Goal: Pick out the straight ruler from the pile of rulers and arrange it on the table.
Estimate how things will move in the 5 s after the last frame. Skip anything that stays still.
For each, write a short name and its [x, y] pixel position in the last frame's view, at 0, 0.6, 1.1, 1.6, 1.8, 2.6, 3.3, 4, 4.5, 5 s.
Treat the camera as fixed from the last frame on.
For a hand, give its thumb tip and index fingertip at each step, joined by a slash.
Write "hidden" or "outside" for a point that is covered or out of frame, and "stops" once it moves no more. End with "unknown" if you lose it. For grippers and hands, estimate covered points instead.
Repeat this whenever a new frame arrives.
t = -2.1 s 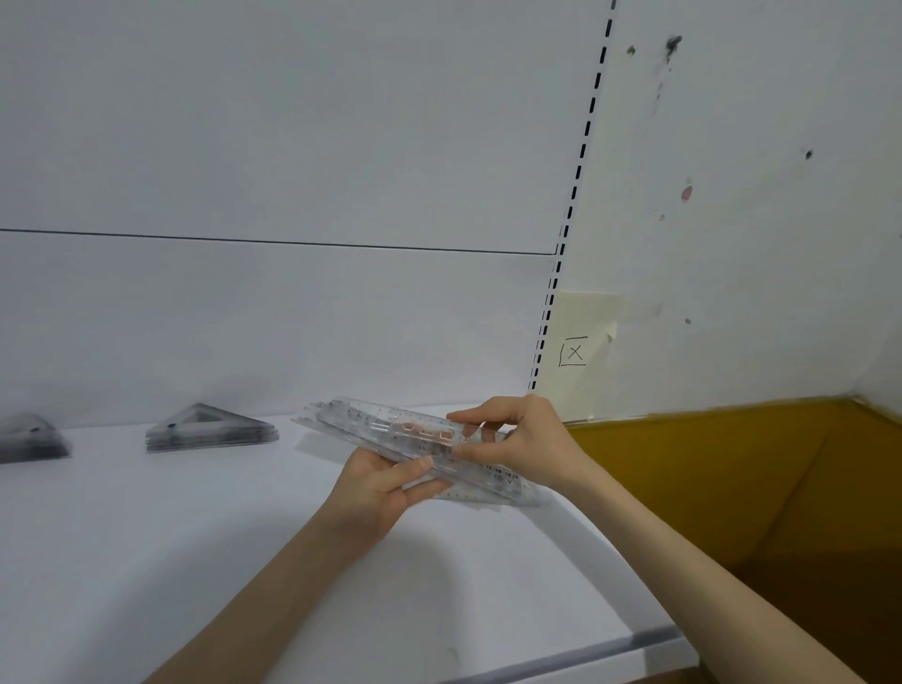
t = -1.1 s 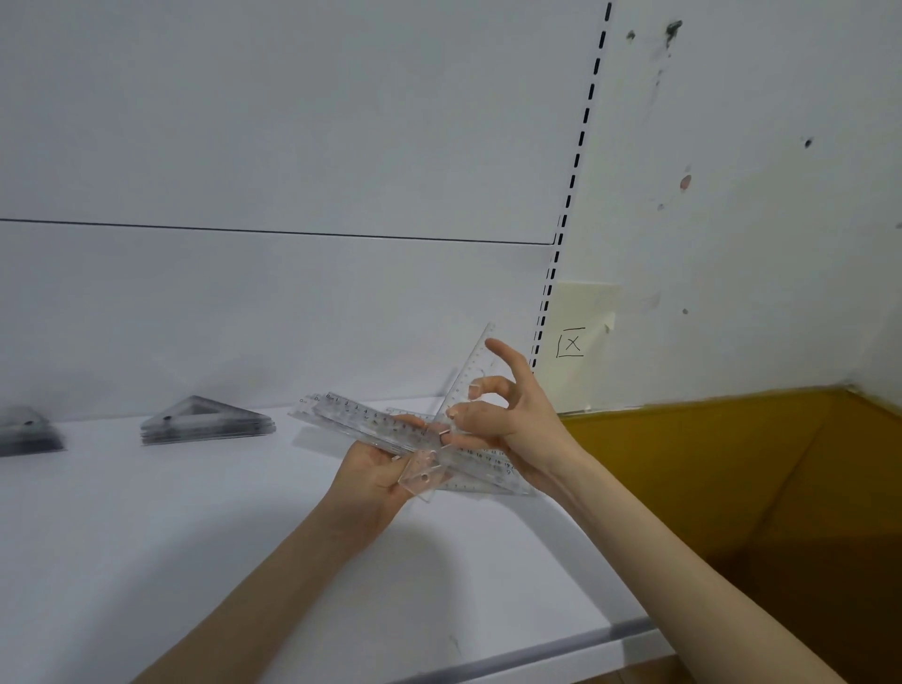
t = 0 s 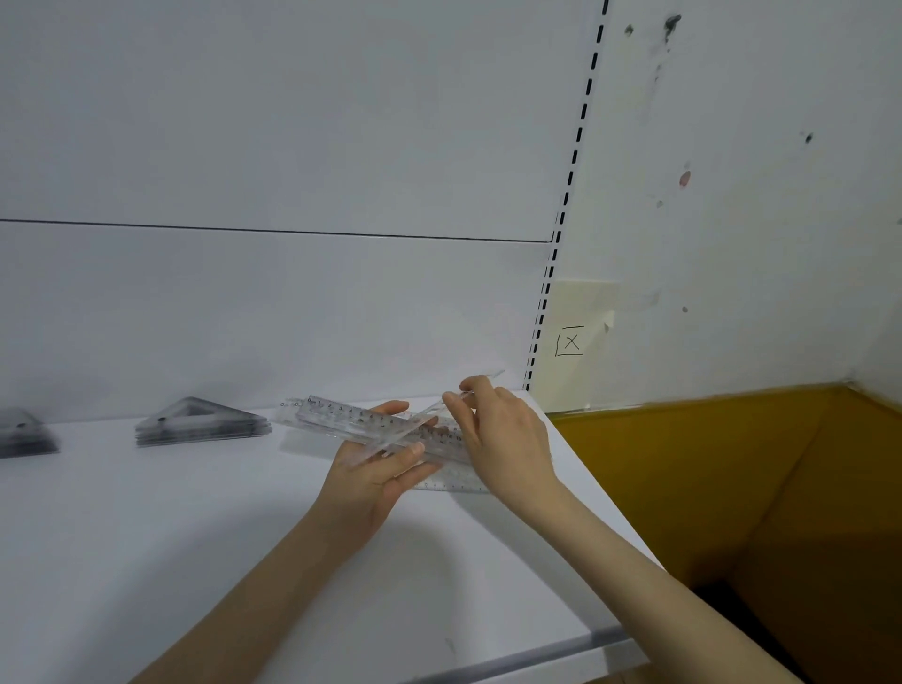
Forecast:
stack of clear straight rulers: [395, 436] [389, 434] [397, 434] [353, 424] [345, 420] [398, 434] [398, 435] [404, 438] [364, 426] [343, 420]
clear stencil ruler: [427, 417] [399, 430] hidden hidden hidden hidden hidden hidden hidden hidden
clear stencil ruler: hidden hidden hidden [442, 470] [440, 453] [423, 389] [419, 377] [412, 428] hidden hidden
left hand: [423, 451]/[418, 409] [412, 440]/[415, 418] [418, 440]/[419, 415] [381, 425]/[379, 410] [376, 421]/[374, 406] [430, 446]/[430, 426] [419, 444]/[421, 420] [418, 443]/[433, 418] [387, 425]/[385, 409] [371, 418]/[365, 403]
right hand: [445, 389]/[461, 381] [428, 448]/[429, 426] [444, 467]/[431, 410] [487, 492]/[489, 466] [503, 472]/[502, 448] [467, 410]/[458, 392] [447, 378]/[438, 379] [394, 421]/[392, 414] [491, 462]/[488, 442] [490, 457]/[492, 444]

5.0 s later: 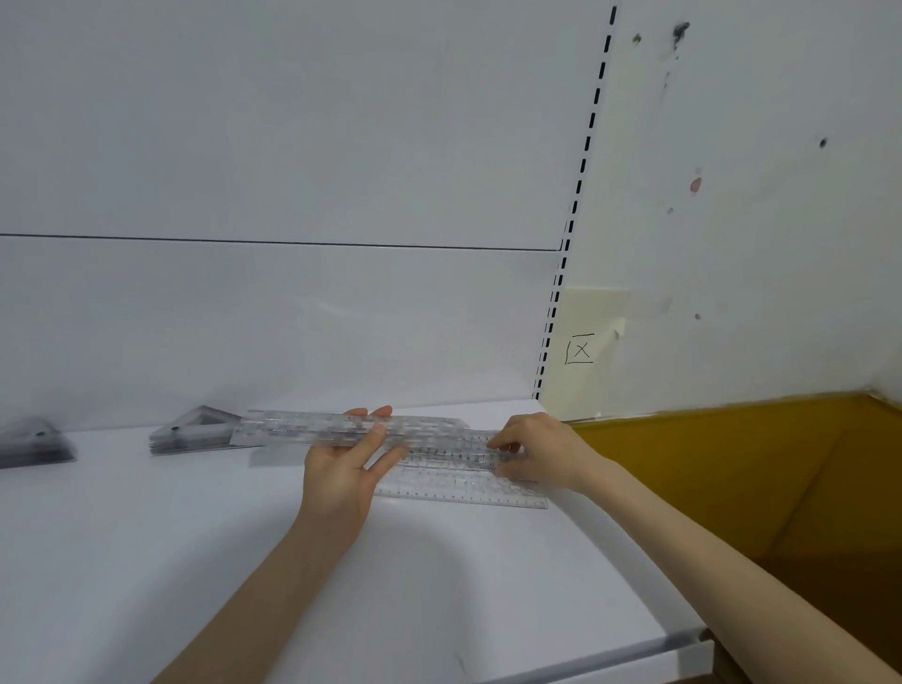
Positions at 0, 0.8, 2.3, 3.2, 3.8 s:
stack of clear straight rulers: [352, 430] [399, 443] [352, 428] [380, 435] [437, 470]
clear stencil ruler: [458, 474] [510, 387] hidden hidden hidden
clear stencil ruler: hidden hidden [453, 483] [461, 410] [414, 501]
left hand: [379, 428]/[373, 412] [430, 449]/[420, 430] [384, 423]/[390, 422] [415, 437]/[422, 426] [455, 461]/[455, 445]
right hand: [499, 467]/[501, 454] [526, 397]/[514, 398] [493, 489]/[494, 475] [521, 414]/[505, 396] [433, 417]/[413, 425]

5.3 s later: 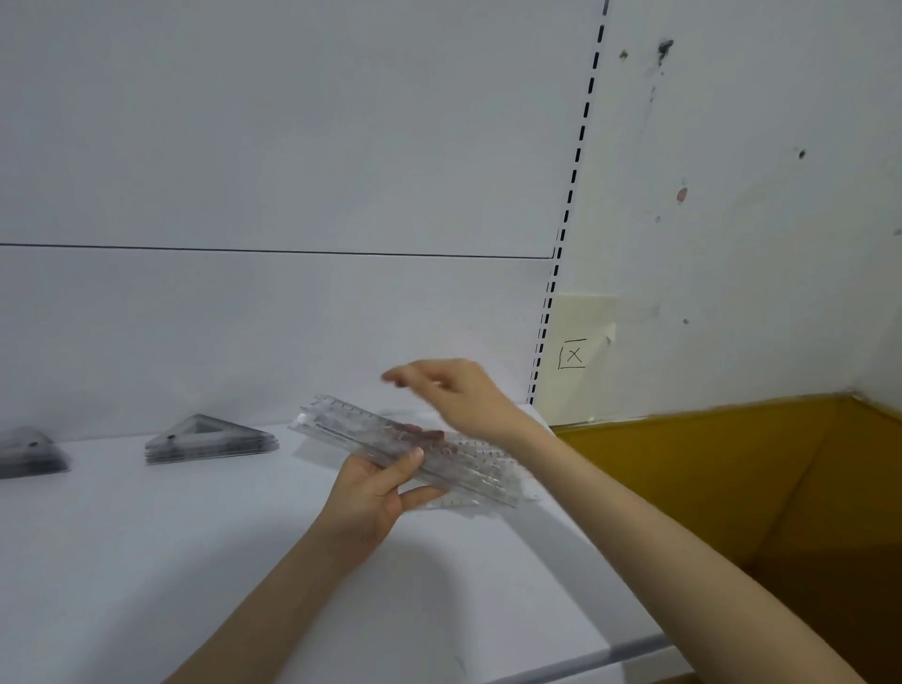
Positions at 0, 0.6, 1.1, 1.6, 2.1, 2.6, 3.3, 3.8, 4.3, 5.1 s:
stack of clear straight rulers: [409, 451] [351, 431] [350, 431] [395, 443] [411, 452] [422, 450] [419, 455] [380, 437] [357, 436] [381, 442]
clear stencil ruler: hidden [455, 479] [485, 410] [478, 367] [428, 459] [422, 440] hidden hidden hidden hidden
clear ruler with black numbers: hidden [467, 459] [467, 459] hidden hidden hidden hidden hidden [462, 462] [490, 404]
left hand: [433, 447]/[435, 436] [384, 424]/[390, 427] [377, 426]/[391, 426] [424, 438]/[427, 432] [445, 451]/[449, 442] [419, 438]/[431, 425] [429, 449]/[435, 418] [397, 438]/[403, 420] [382, 433]/[386, 419] [400, 443]/[404, 423]
right hand: [400, 374]/[383, 379] [498, 482]/[493, 464] [508, 432]/[503, 415] [486, 398]/[473, 392] [453, 432]/[418, 418] [440, 430]/[379, 410] [391, 425]/[370, 392] [497, 476]/[494, 453] [503, 469]/[490, 457] [510, 424]/[503, 403]

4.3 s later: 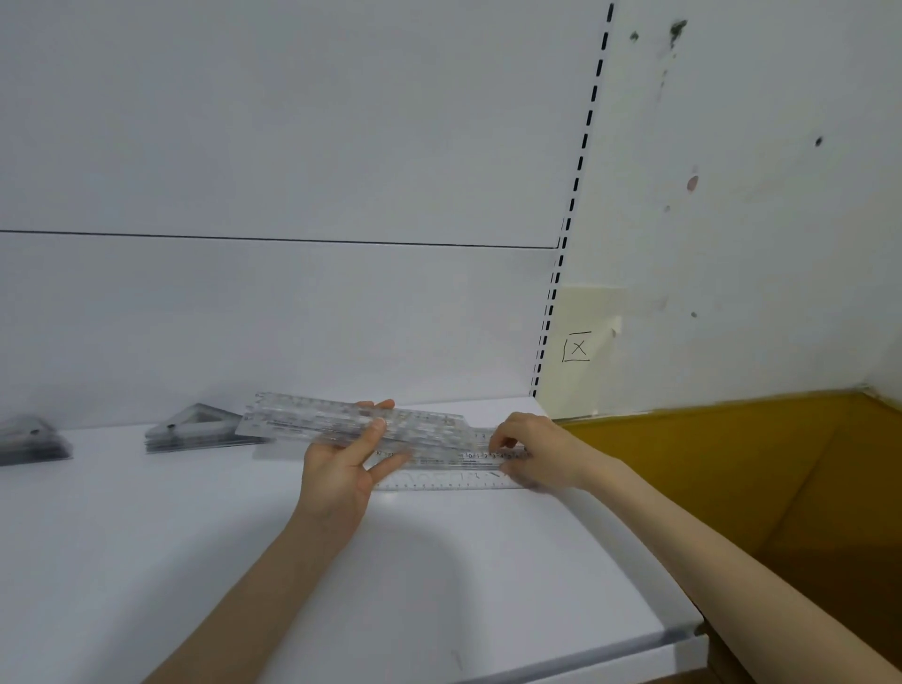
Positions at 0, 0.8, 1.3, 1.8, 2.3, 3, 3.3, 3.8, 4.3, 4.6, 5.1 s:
stack of clear straight rulers: [355, 427] [379, 433] [396, 438] [395, 435] [397, 435] [344, 422] [349, 422] [357, 423] stops
clear ruler with black numbers: [462, 454] [491, 397] [439, 406] [391, 419] [397, 419] hidden hidden hidden hidden hidden hidden
clear stencil ruler: [457, 479] [457, 479] [457, 479] [457, 479] [457, 479] [457, 479] [451, 486] [457, 488] [441, 528] [438, 545] [503, 660]
left hand: [381, 424]/[385, 410] [399, 435]/[403, 414] [414, 439]/[421, 412] [416, 438]/[424, 409] [424, 432]/[425, 412] [374, 415]/[379, 407] [376, 416]/[385, 407] [386, 415]/[387, 407] [376, 418]/[382, 409] [378, 418]/[386, 411] [385, 424]/[391, 416]
right hand: [504, 462]/[491, 450] [511, 417]/[504, 395] [453, 430]/[447, 392] [418, 421]/[405, 403] [420, 416]/[410, 400] [478, 496]/[475, 475] [477, 495]/[467, 469] [476, 499]/[464, 480] [466, 524]/[470, 521] [454, 584]/[438, 537] outside/[476, 662]

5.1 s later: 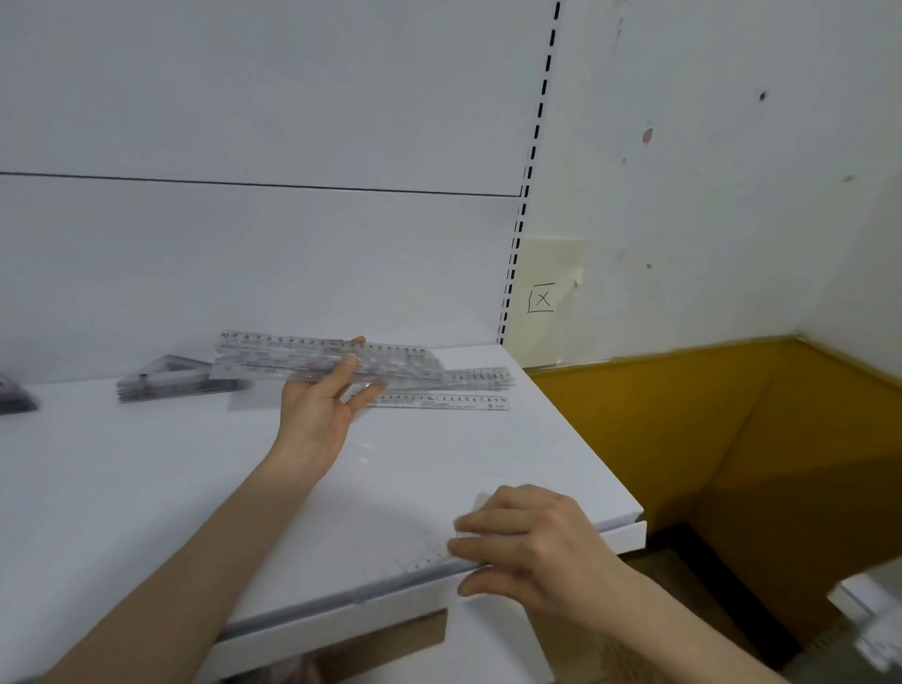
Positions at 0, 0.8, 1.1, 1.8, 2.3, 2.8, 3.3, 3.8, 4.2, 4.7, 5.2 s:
stack of clear straight rulers: [328, 361] [360, 369] [357, 363] [359, 366] [361, 367] [363, 365] [368, 370] [348, 370] [342, 377] [348, 382] [359, 369]
clear stencil ruler: [472, 543] [441, 378] [424, 352] [393, 325] [360, 328] [371, 335] [373, 366] hidden hidden hidden hidden
clear straight ruler: hidden hidden hidden hidden hidden hidden hidden [443, 377] [438, 375] [433, 331] [363, 353]
left hand: [359, 359]/[364, 347] [385, 372]/[384, 358] [374, 361]/[384, 344] [376, 363]/[377, 339] [381, 363]/[378, 338] [374, 363]/[382, 340] [378, 366]/[388, 347] [364, 363]/[371, 356] [361, 371]/[370, 366] [367, 375]/[375, 369] [382, 368]/[388, 345]
right hand: [452, 580]/[449, 552] [459, 365]/[448, 365] [417, 368]/[403, 329] [384, 322]/[370, 303] [369, 294]/[349, 294] [418, 344]/[373, 348] [395, 378]/[355, 338] [457, 355]/[455, 347] [466, 389]/[462, 371] [468, 354]/[465, 327] [399, 374]/[398, 343]

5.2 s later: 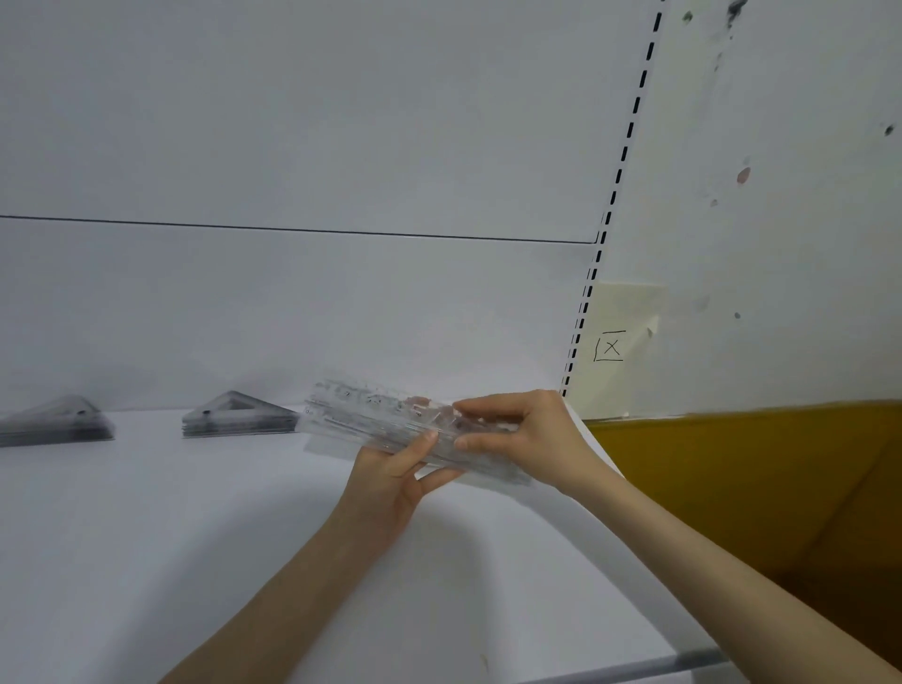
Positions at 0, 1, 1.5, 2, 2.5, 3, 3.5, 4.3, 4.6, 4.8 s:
stack of clear straight rulers: [414, 432] [428, 449] [423, 447] [419, 438] stops
clear ruler with black numbers: [499, 432] [492, 429] [491, 385] [425, 422] [415, 417] hidden hidden hidden hidden hidden
clear ruler with black numbers: [500, 442] [500, 442] [500, 442] [500, 442] [500, 442] [500, 442] [495, 437] [428, 414] [421, 420] hidden
left hand: [438, 432]/[446, 407] [448, 456]/[451, 427] [445, 448]/[443, 419] [456, 440]/[439, 404] [447, 436]/[441, 404] [449, 447]/[440, 414] [450, 448]/[444, 416] [453, 445]/[441, 401] [444, 438]/[444, 408] [447, 441]/[436, 408]
right hand: [457, 440]/[457, 404] [524, 455]/[541, 447] [517, 410]/[520, 393] [462, 440]/[456, 419] [461, 453]/[453, 410] [531, 457]/[527, 448] [534, 460]/[522, 438] [465, 452]/[448, 408] [456, 454]/[440, 412] [512, 407]/[506, 391]

